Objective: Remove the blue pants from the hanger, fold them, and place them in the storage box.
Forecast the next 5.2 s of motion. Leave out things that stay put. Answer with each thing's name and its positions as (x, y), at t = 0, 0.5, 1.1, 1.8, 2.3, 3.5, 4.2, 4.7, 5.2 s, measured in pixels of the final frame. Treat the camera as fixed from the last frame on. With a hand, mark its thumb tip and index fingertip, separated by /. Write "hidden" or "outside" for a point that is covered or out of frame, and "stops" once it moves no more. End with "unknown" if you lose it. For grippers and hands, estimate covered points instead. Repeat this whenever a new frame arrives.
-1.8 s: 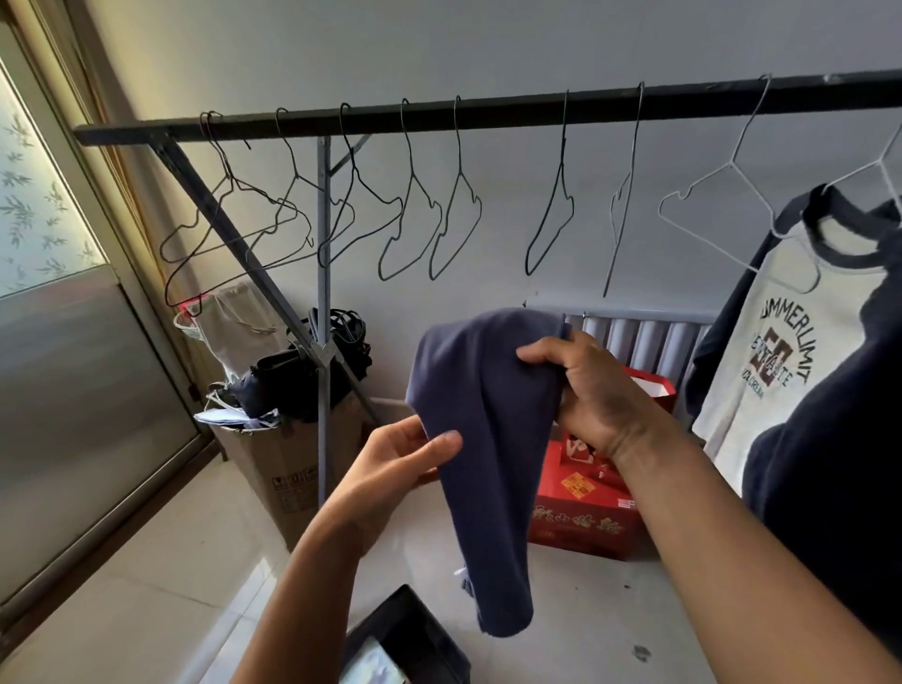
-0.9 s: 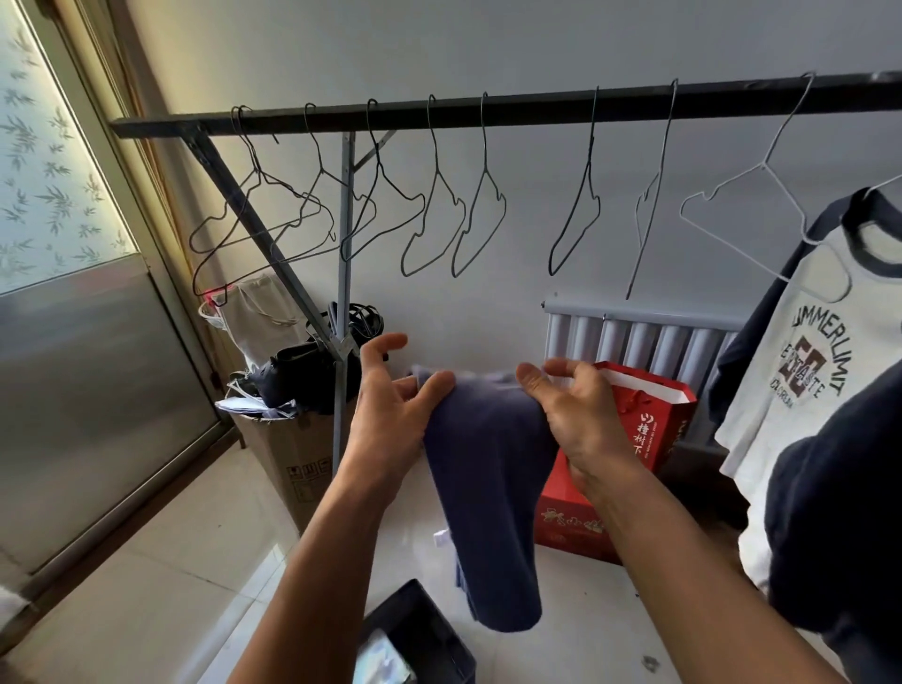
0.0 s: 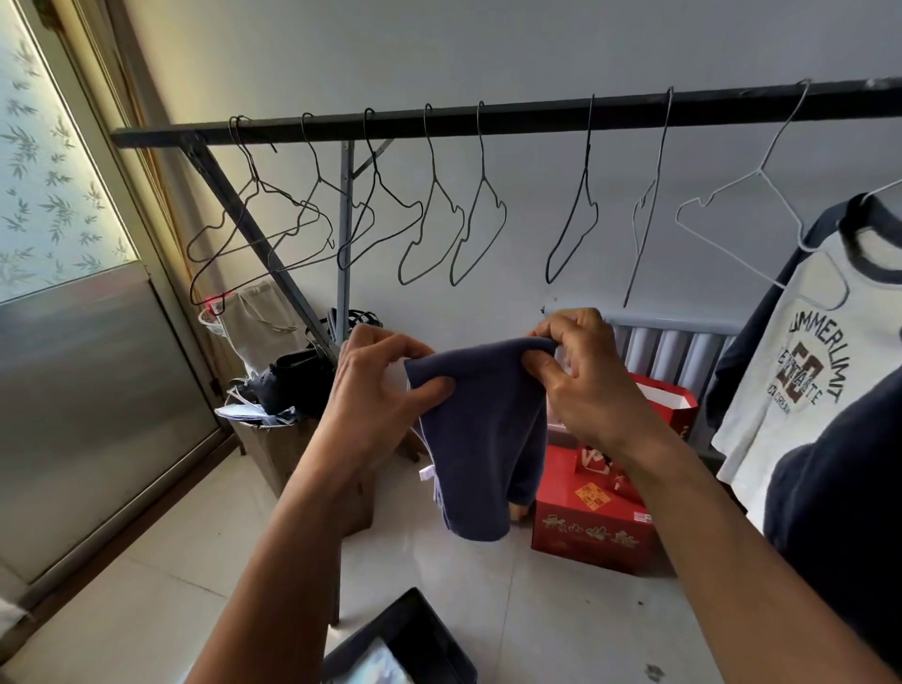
blue pants: (482, 430) (507, 454) (469, 435) (445, 419) (471, 457) (388, 486) (250, 504) (267, 526) (325, 632)
left hand: (453, 383)/(438, 364) (480, 421)/(468, 381) (441, 393)/(447, 380) (467, 410)/(457, 377) (416, 389)/(414, 398) (327, 415)/(329, 428) (180, 465)/(154, 449) (230, 539)/(215, 525) (295, 658)/(292, 633)
right hand: (526, 344)/(521, 339) (528, 294)/(521, 300) (500, 389)/(522, 335) (433, 391)/(435, 383) (497, 378)/(476, 383) (400, 433)/(399, 421) (236, 481)/(244, 494) (262, 512)/(259, 515) (333, 618)/(331, 619)

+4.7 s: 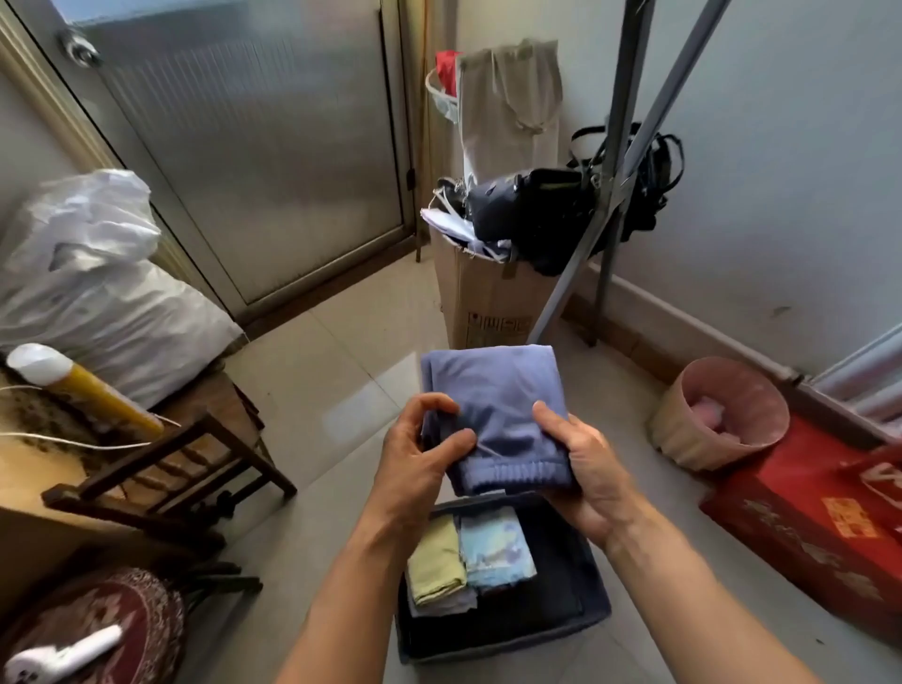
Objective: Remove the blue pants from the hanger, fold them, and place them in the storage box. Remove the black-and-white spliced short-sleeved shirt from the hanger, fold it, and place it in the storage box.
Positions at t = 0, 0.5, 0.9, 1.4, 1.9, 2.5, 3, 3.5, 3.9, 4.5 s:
blue pants: (498, 416) (486, 505) (494, 546) (492, 547) (510, 548) (510, 548) hidden hidden hidden hidden
left hand: (472, 437)/(460, 413) (460, 526)/(464, 503) (471, 560)/(473, 543) (481, 557)/(477, 548) (505, 516)/(508, 513) (746, 491)/(766, 482) unknown
right hand: (521, 419)/(507, 413) (507, 511)/(504, 509) (517, 558)/(512, 543) (523, 565)/(530, 548) (542, 534)/(536, 524) outside/(893, 567) unknown

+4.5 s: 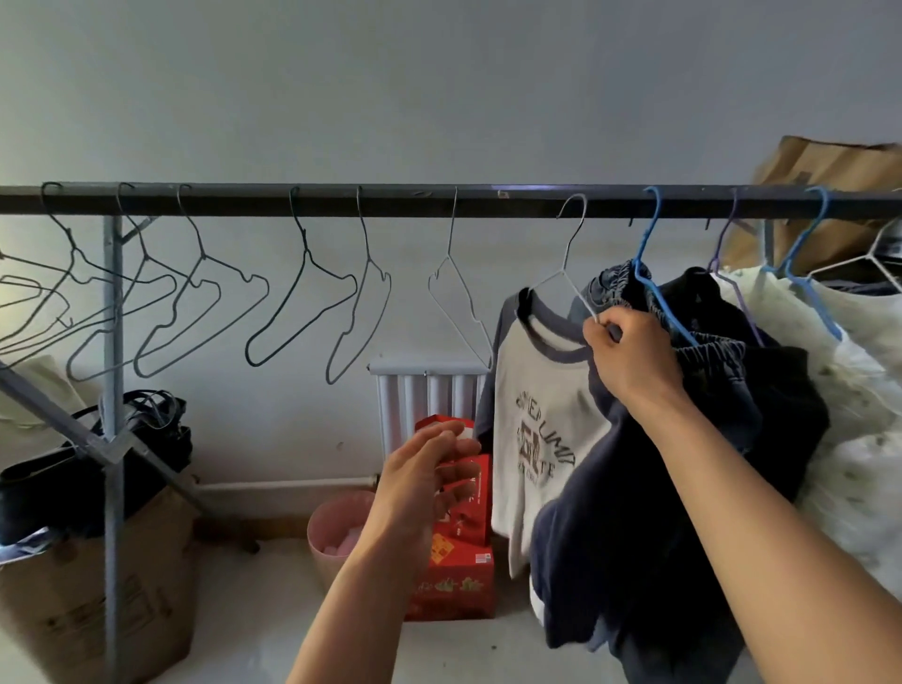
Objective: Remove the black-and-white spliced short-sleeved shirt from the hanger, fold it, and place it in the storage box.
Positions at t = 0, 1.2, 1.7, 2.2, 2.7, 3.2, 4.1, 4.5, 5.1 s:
black-and-white printed shirt: (557, 451) (475, 643) (348, 607) (310, 610) (388, 602) (378, 580) (320, 569) (295, 583) (229, 613)
white wire hanger: (565, 282) (441, 431) (339, 399) (331, 418) (457, 391) (606, 352) (532, 294) (487, 307) (487, 307)
left hand: (451, 434)/(469, 430) (357, 427)/(372, 429) (252, 383)/(265, 392) (237, 390)/(245, 402) (292, 402)/(299, 414) (363, 396)/(362, 406) (283, 356)/(283, 368) (234, 354)/(242, 365) (39, 403)/(53, 417)
right hand: (591, 319)/(596, 344) (541, 478)/(535, 489) (492, 410)/(498, 421) (460, 399)/(461, 424) (622, 328)/(636, 371) (794, 276)/(766, 307) (562, 322)/(558, 334) (342, 483)/(344, 466) (333, 407)/(342, 442)

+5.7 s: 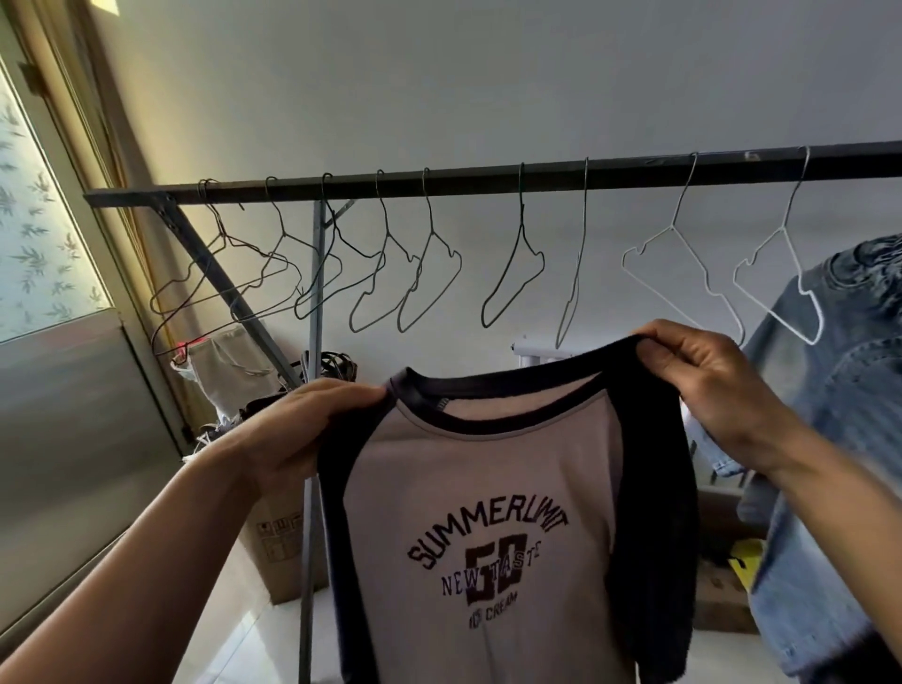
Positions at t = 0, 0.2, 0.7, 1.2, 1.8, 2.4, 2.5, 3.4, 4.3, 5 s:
black-and-white printed shirt: (500, 543) (508, 535) (496, 510) (482, 548) (513, 545) (526, 572) (525, 546) (471, 512) (468, 488) (456, 472)
left hand: (386, 388)/(405, 414) (386, 390)/(409, 429) (367, 354)/(391, 366) (380, 376)/(383, 396) (473, 379)/(465, 402) (486, 366)/(512, 385) (496, 371)/(489, 354) (489, 318)/(451, 345) (498, 245)/(467, 301) (333, 312)/(441, 354)
right hand: (630, 346)/(612, 360) (629, 330)/(611, 343) (620, 330)/(602, 337) (586, 382)/(580, 391) (515, 380)/(532, 407) (502, 385)/(491, 391) (517, 380)/(495, 383) (520, 470)/(511, 456) (492, 410)/(486, 405) (476, 411)/(467, 395)

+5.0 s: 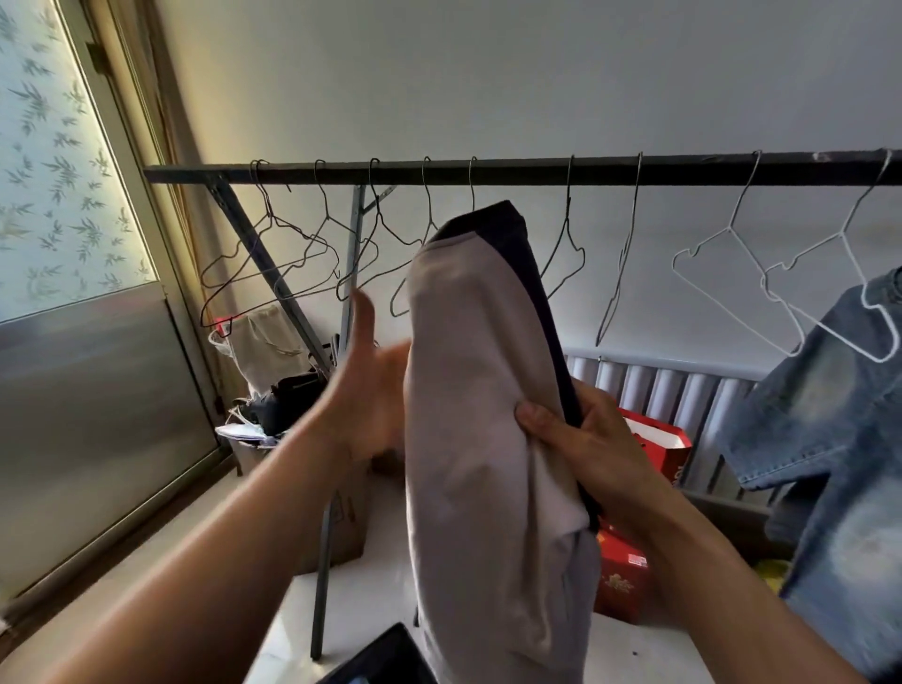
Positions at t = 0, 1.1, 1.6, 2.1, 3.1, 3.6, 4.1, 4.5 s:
black-and-white printed shirt: (493, 458) (483, 519) (485, 509) (476, 512) (431, 473) (372, 533) (276, 569) (255, 561)
left hand: (384, 294)/(484, 342) (440, 417)/(437, 404) (458, 458)/(450, 456) (438, 406)/(446, 438) (393, 471)/(419, 472) (300, 492)/(340, 500) (168, 495)/(232, 512) (205, 538)/(185, 546)
right hand: (516, 401)/(508, 384) (512, 417)/(511, 412) (523, 353)/(512, 363) (512, 450)/(506, 428) (474, 458)/(450, 457) (391, 471)/(417, 445) (269, 496)/(261, 517) (241, 516)/(252, 508)

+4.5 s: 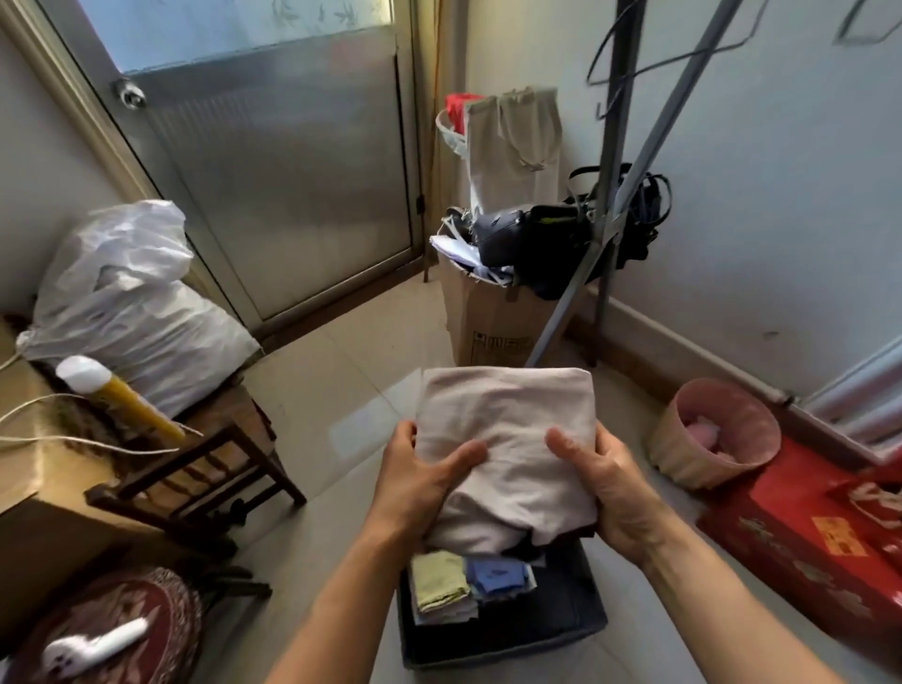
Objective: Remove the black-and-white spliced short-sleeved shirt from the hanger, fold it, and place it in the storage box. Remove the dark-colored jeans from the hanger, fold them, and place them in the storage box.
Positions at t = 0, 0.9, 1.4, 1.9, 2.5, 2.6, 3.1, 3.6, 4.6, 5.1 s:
black-and-white printed shirt: (507, 454) (459, 553) (441, 567) (435, 568) (460, 572) (460, 572) (460, 572) hidden hidden hidden
left hand: (494, 448)/(451, 426) (429, 558)/(428, 556) (435, 596)/(429, 589) (436, 594)/(440, 596) (442, 501)/(449, 504) (447, 496)/(454, 499) (602, 460)/(617, 474) outside unknown
right hand: (545, 437)/(543, 414) (470, 556)/(477, 534) (454, 555)/(451, 542) (460, 549)/(465, 537) (486, 501)/(477, 502) (502, 498)/(491, 499) (723, 515)/(704, 507) outside unknown

